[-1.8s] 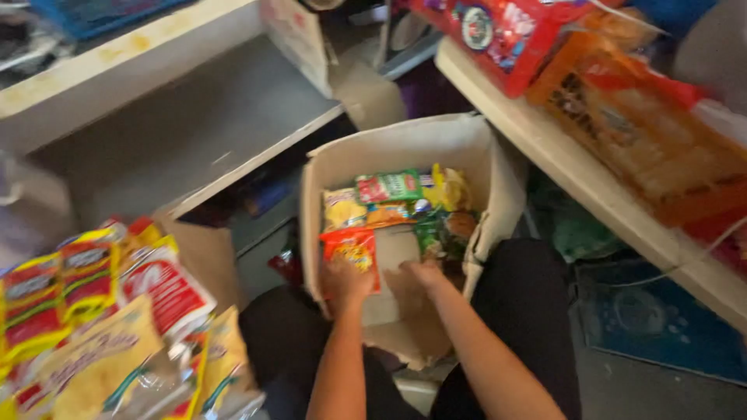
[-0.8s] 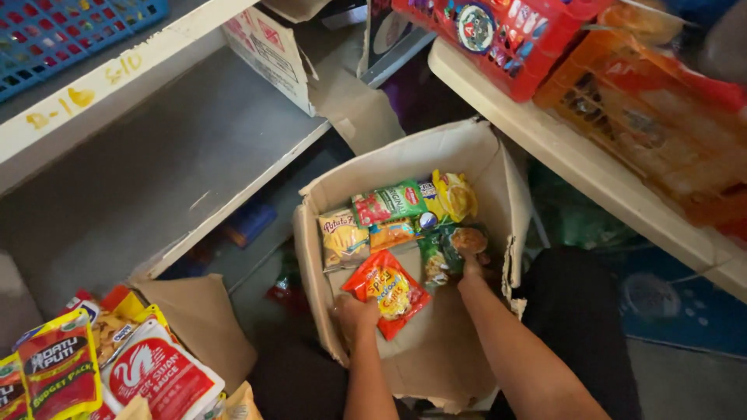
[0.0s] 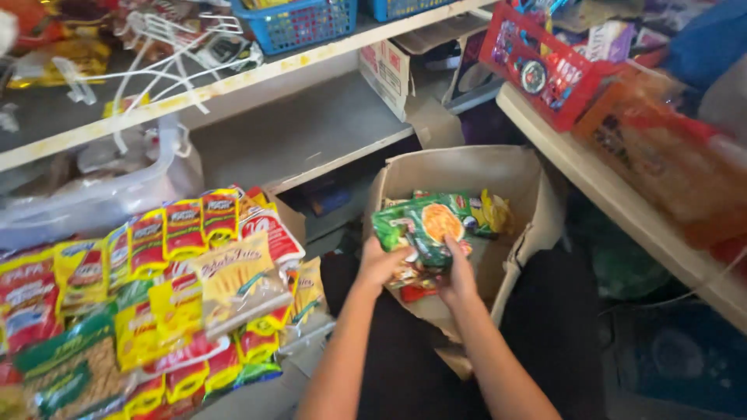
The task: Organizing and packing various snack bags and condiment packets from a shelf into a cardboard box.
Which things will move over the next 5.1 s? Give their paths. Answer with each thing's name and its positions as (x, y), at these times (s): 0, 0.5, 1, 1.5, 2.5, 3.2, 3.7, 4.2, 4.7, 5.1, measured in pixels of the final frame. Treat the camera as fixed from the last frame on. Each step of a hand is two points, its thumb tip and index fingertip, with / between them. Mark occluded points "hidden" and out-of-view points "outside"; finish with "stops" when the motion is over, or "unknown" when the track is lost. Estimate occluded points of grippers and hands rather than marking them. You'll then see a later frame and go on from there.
red Spicy Seafood Curls bag: (414, 289) (414, 289) (414, 289) (414, 289) (414, 289) (419, 292) (417, 281) (408, 256) (95, 304) (110, 323)
green Mang Juan chicharron bag: (403, 239) (215, 241) outside outside hidden hidden hidden hidden outside outside
dark green instant noodle packet: (434, 228) (250, 226) (81, 332) (4, 318) hidden hidden hidden (12, 351) stops
orange and blue Cheez Chips bag: (445, 227) (445, 227) (445, 227) (445, 227) (445, 227) (445, 227) (446, 255) (459, 234) (353, 220) (165, 260)
left hand: (414, 255)/(406, 237) (207, 248)/(186, 238) outside outside (442, 242)/(441, 232) (412, 293)/(403, 289) (410, 278)/(397, 278) (382, 257)/(364, 241) (58, 321)/(17, 302) (68, 350)/(64, 316)
right hand: (450, 244)/(441, 247) (302, 232)/(304, 229) (117, 321)/(117, 280) (51, 331)/(40, 317) (463, 253)/(467, 246) (445, 262)/(437, 265) (454, 261)/(453, 265) (462, 251)/(465, 256) (383, 241)/(381, 239) (187, 287)/(202, 258)

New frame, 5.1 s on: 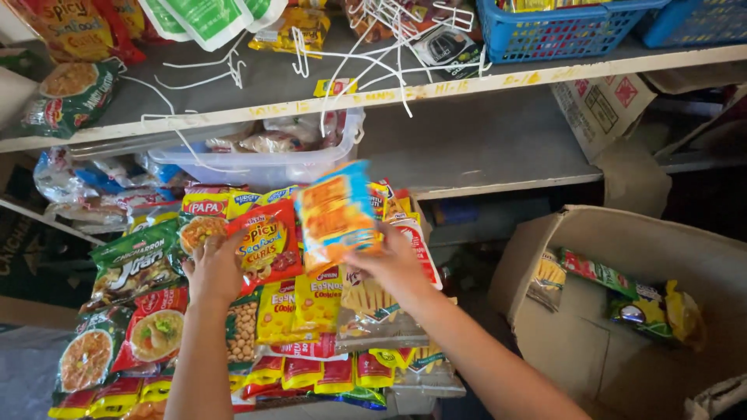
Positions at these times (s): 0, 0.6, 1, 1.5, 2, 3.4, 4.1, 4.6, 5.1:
blue Fish Crackers bag: (642, 310) (642, 310) (642, 310) (642, 310) (622, 321) (169, 228) (134, 231) (125, 233) (125, 233)
yellow instant noodle packet: (684, 313) (684, 313) (684, 313) (684, 313) (669, 327) (503, 279) (233, 217) (192, 193) hidden
left hand: (238, 258)/(242, 229) (336, 250)/(322, 206) (330, 269)/(319, 231) (616, 297)/(613, 279) (550, 331)/(547, 322) (149, 238)/(114, 229) (147, 221)/(126, 201) (223, 210)/(217, 189) (595, 323)/(592, 303)
right hand: (354, 251)/(366, 226) (347, 244)/(343, 219) (356, 258)/(356, 235) (608, 268)/(605, 268) (663, 330)/(642, 328) (516, 310)/(515, 278) (248, 222)/(266, 199) (250, 236)/(242, 212) (602, 303)/(587, 306)

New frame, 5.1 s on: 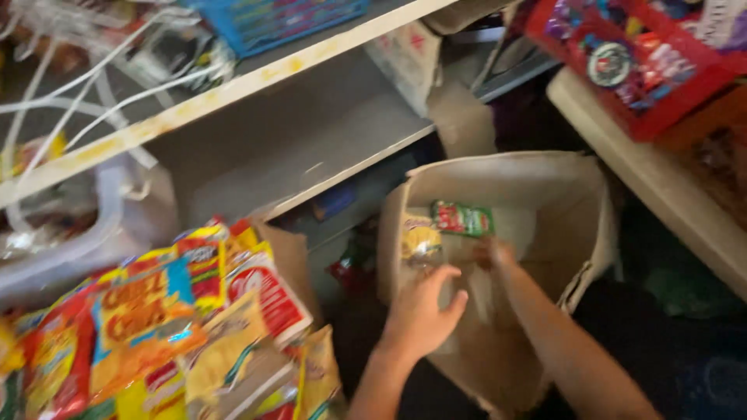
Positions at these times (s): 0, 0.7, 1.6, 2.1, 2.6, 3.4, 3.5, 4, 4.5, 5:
beige Potato Fries bag: (421, 241) (442, 236) (205, 378) (42, 346) outside (12, 375) stops
green Del Monte tomato sauce pouch: (462, 219) (462, 219) (399, 256) (130, 325) (78, 345) (104, 348) stops
beige Potato Fries bag: (239, 364) (239, 364) (239, 364) (239, 364) (239, 364) (336, 342) (422, 287) (525, 358) (505, 356) (441, 274)
left hand: (459, 291)/(452, 271) (425, 268)/(401, 264) (167, 365)/(130, 349) (24, 350)/outside (64, 396)/(16, 381) outside outside (525, 401)/(508, 382) (492, 360)/(480, 338) (449, 302)/(443, 298)
right hand: (482, 232)/(473, 239) (448, 245)/(443, 246) (438, 270)/(430, 264) (183, 328)/(184, 316) (111, 375)/(101, 332) (387, 375)/(401, 378) (455, 333)/(471, 336) (537, 330)/(564, 319) (521, 352)/(522, 337) (464, 308)/(470, 288)

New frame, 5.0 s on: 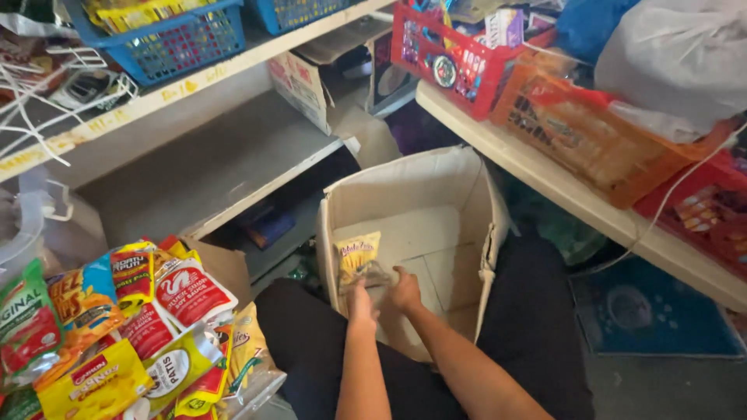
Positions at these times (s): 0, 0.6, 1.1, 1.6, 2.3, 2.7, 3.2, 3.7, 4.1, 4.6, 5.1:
orange and blue Cheez Chips bag: (82, 306) (82, 306) (82, 306) (82, 306) (82, 306) (82, 306) (71, 318) (136, 333) (343, 277) (409, 263) (383, 250)
green Nagaraya garlic nuts bag: outside outside outside outside (67, 393) (225, 291) (249, 294) (274, 276) (401, 233) (428, 238) (410, 250)
left hand: (365, 276)/(365, 279) (340, 271)/(346, 270) (194, 345)/(166, 339) outside outside outside (134, 377)/(111, 358) (214, 365)/(167, 333) (402, 354)/(400, 318) (423, 316)/(418, 308) (401, 316)/(398, 310)
right hand: (385, 284)/(388, 267) (360, 292)/(359, 267) (265, 318)/(259, 300) outside (100, 407)/(109, 360) (243, 327)/(220, 305) (269, 313)/(248, 298) (291, 269)/(253, 277) (406, 234)/(391, 234) (429, 234)/(426, 231) (412, 246)/(411, 247)

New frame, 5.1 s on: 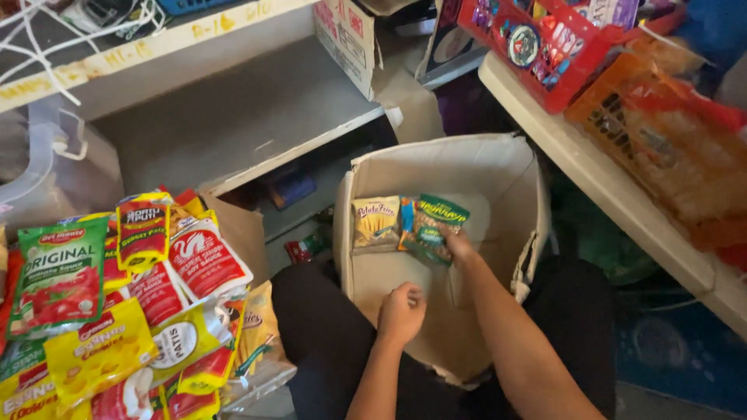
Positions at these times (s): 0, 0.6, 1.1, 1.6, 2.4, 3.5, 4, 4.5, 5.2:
blue Fish Crackers bag: hidden hidden hidden hidden hidden outside outside outside (1, 419)
beige Potato Fries bag: hidden hidden hidden hidden hidden outside (4, 300) (85, 327) (124, 330)
green Nagaraya garlic nuts bag: (435, 229) (441, 231) (454, 234) (457, 218) stops
left hand: (420, 296)/(417, 288) (415, 274)/(404, 253) (404, 272)/(394, 239) (401, 261)/(395, 227) (400, 246)/(399, 234) outside outside outside outside
right hand: (439, 226)/(437, 226) (442, 229)/(441, 229) (457, 245)/(471, 231) (443, 234)/(462, 219) (403, 230)/(403, 222) outside outside (85, 419)/(72, 397) (125, 411)/(113, 328)

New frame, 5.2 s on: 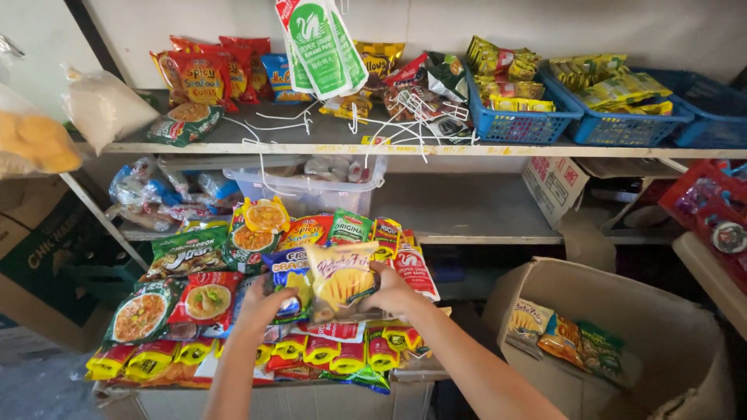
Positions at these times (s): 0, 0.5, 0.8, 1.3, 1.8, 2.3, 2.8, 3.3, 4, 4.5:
blue Fish Crackers bag: (288, 283) (404, 268) (531, 293) (543, 362) (508, 402) (512, 372) (531, 384) (519, 376) (522, 371) (521, 366)
beige Potato Fries bag: (344, 280) (463, 272) (597, 308) (614, 382) outside (583, 416) (575, 394) (568, 400) (569, 382) (564, 388)
left hand: (293, 290)/(281, 273) (403, 265)/(398, 255) (525, 283)/(518, 283) (541, 346)/(524, 332) (504, 377)/(498, 371) (522, 400)/(514, 374) (540, 395)/(519, 357) (521, 392)/(535, 375) (528, 396)/(535, 360) (525, 388)/(534, 357)
right hand: (360, 311)/(369, 265) (478, 309)/(466, 279) (621, 318)/(591, 304) (630, 390)/(650, 383) outside outside/(612, 403) outside/(566, 402) (554, 412)/(580, 385) (563, 361)/(606, 357) (560, 365)/(582, 350)

